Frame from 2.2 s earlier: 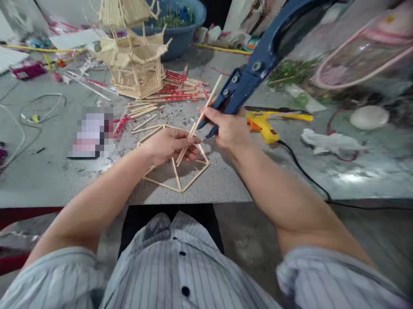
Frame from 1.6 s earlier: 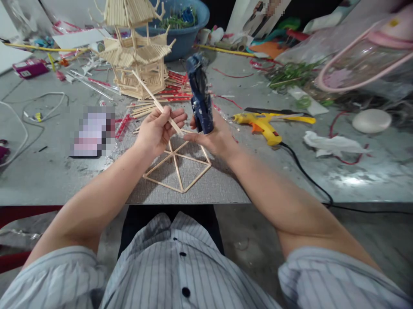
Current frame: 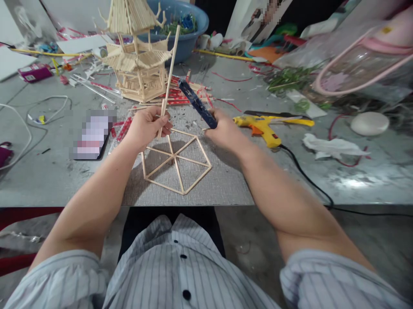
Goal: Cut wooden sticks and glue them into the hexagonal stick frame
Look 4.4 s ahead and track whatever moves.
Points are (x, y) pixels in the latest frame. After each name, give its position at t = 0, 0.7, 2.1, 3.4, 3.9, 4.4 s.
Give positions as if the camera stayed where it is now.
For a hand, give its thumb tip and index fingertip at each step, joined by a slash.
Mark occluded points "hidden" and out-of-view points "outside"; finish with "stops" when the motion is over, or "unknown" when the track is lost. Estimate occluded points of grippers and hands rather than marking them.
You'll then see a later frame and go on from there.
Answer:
blue pipe cutter: (198, 105) (236, 74) (197, 111) (198, 117) stops
small bunch of wooden sticks: (166, 99) (175, 117) (171, 98) (181, 113) stops
left hand: (168, 117)/(169, 118) (178, 126)/(178, 129) (168, 120)/(171, 120) (181, 128)/(180, 131) stops
right hand: (205, 132)/(201, 117) (209, 110)/(215, 114) (209, 136)/(198, 115) (211, 139)/(196, 126) (210, 140)/(199, 132) (209, 140)/(201, 133)

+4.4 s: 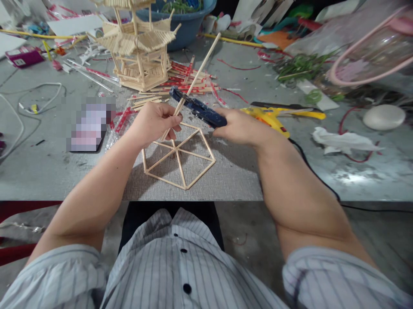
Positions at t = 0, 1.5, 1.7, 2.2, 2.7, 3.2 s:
left hand: (181, 121)/(178, 122) (178, 120)/(176, 124) (178, 120)/(176, 126) (176, 119)/(175, 125) (176, 119)/(175, 126) (174, 120)/(173, 129)
right hand: (212, 133)/(204, 125) (213, 133)/(206, 125) (213, 133)/(206, 125) (211, 133)/(206, 127) (206, 129)/(204, 127) (200, 127)/(203, 130)

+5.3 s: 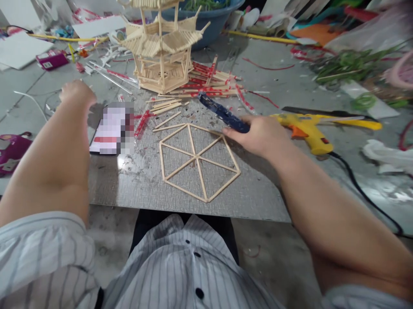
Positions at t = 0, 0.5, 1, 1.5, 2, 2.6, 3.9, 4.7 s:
blue pipe cutter: (224, 113) (224, 121) (253, 81) (350, 39) (321, 55) (326, 50) (254, 87) (225, 101)
small bunch of wooden sticks: hidden (82, 83) (118, 64) (224, 128) (210, 137) (214, 137) (196, 120) (191, 117)
right hand: (222, 130)/(233, 133) (216, 136)/(232, 135) (229, 120)/(237, 121) (247, 100)/(257, 99) (232, 109)/(237, 111) (244, 104)/(247, 104) (221, 122)/(231, 121) (203, 142)/(216, 119)

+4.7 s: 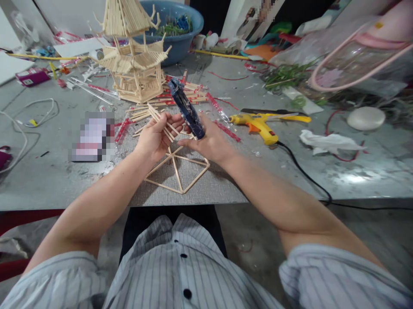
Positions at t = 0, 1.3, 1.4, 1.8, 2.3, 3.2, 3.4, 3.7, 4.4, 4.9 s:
blue pipe cutter: (187, 109) (185, 116) (184, 115) (214, 81) (208, 90) (188, 114) (188, 115) (189, 117) (188, 116) (191, 111)
small bunch of wooden sticks: (163, 123) (166, 121) (164, 117) (157, 116) (165, 134) stops
left hand: (166, 113)/(169, 116) (172, 118)/(175, 118) (168, 112)/(171, 112) (156, 124)/(153, 130) (157, 139)/(160, 140) stops
right hand: (175, 143)/(184, 124) (173, 145)/(185, 122) (174, 143)/(186, 121) (194, 117)/(203, 115) (196, 121)/(201, 118) (186, 140)/(197, 117) (189, 140)/(197, 118) (193, 143)/(199, 121) (189, 138)/(195, 122) (191, 134)/(196, 120)

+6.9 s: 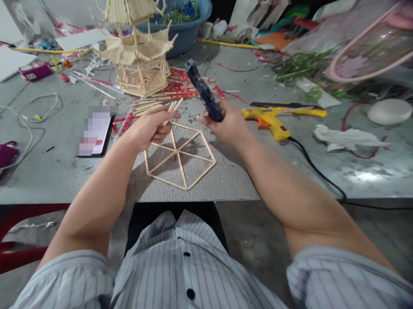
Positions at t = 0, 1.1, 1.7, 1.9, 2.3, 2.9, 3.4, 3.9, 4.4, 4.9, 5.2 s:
blue pipe cutter: (205, 91) (188, 108) (186, 109) (191, 106) (189, 111) (223, 74) (233, 74) (233, 74) (224, 73) (225, 72) (222, 76)
small bunch of wooden sticks: (172, 112) (170, 115) (171, 118) (171, 116) (173, 119) (185, 129) (192, 136) (193, 136) (177, 118) (168, 113) (167, 115)
left hand: (173, 117)/(179, 121) (173, 108)/(175, 106) (175, 111)/(176, 111) (174, 109)/(176, 110) (176, 112)/(180, 109) (191, 127)/(195, 128) (200, 138)/(203, 138) (199, 135)/(204, 139) (183, 113)/(183, 116) (174, 122)/(171, 120) (174, 126)/(170, 124)
right hand: (197, 120)/(202, 113) (178, 142)/(189, 112) (177, 140)/(189, 110) (180, 139)/(191, 110) (179, 142)/(189, 113) (195, 118)/(199, 116) (195, 118)/(198, 115) (196, 118)/(198, 115) (195, 115)/(205, 113) (200, 109)/(204, 106) (201, 111)/(201, 106)

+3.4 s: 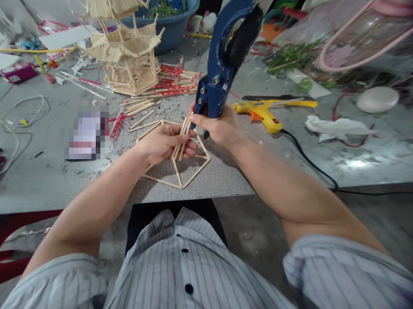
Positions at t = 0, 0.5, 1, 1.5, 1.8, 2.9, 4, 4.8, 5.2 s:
blue pipe cutter: (221, 69) (221, 69) (211, 69) (213, 68) (211, 71) (186, 100) (191, 112) (193, 104) (195, 84)
small bunch of wooden sticks: (184, 135) (184, 134) (167, 117) (159, 112) (159, 114) (162, 124) (166, 131) (165, 126) (153, 115)
left hand: (191, 137)/(195, 136) (190, 133)/(196, 136) (174, 112)/(173, 114) (165, 121)/(163, 119) (166, 124)/(162, 123) (175, 126)/(168, 125) (180, 128)/(175, 133) (175, 124)/(174, 125) (157, 109)/(158, 108)
right hand: (185, 116)/(189, 113) (186, 115)/(189, 113) (186, 112)/(195, 110) (190, 106)/(195, 103) (192, 109)/(192, 103) (195, 127)/(185, 114) (202, 133)/(191, 126) (197, 128)/(194, 116) (182, 119)/(190, 97)

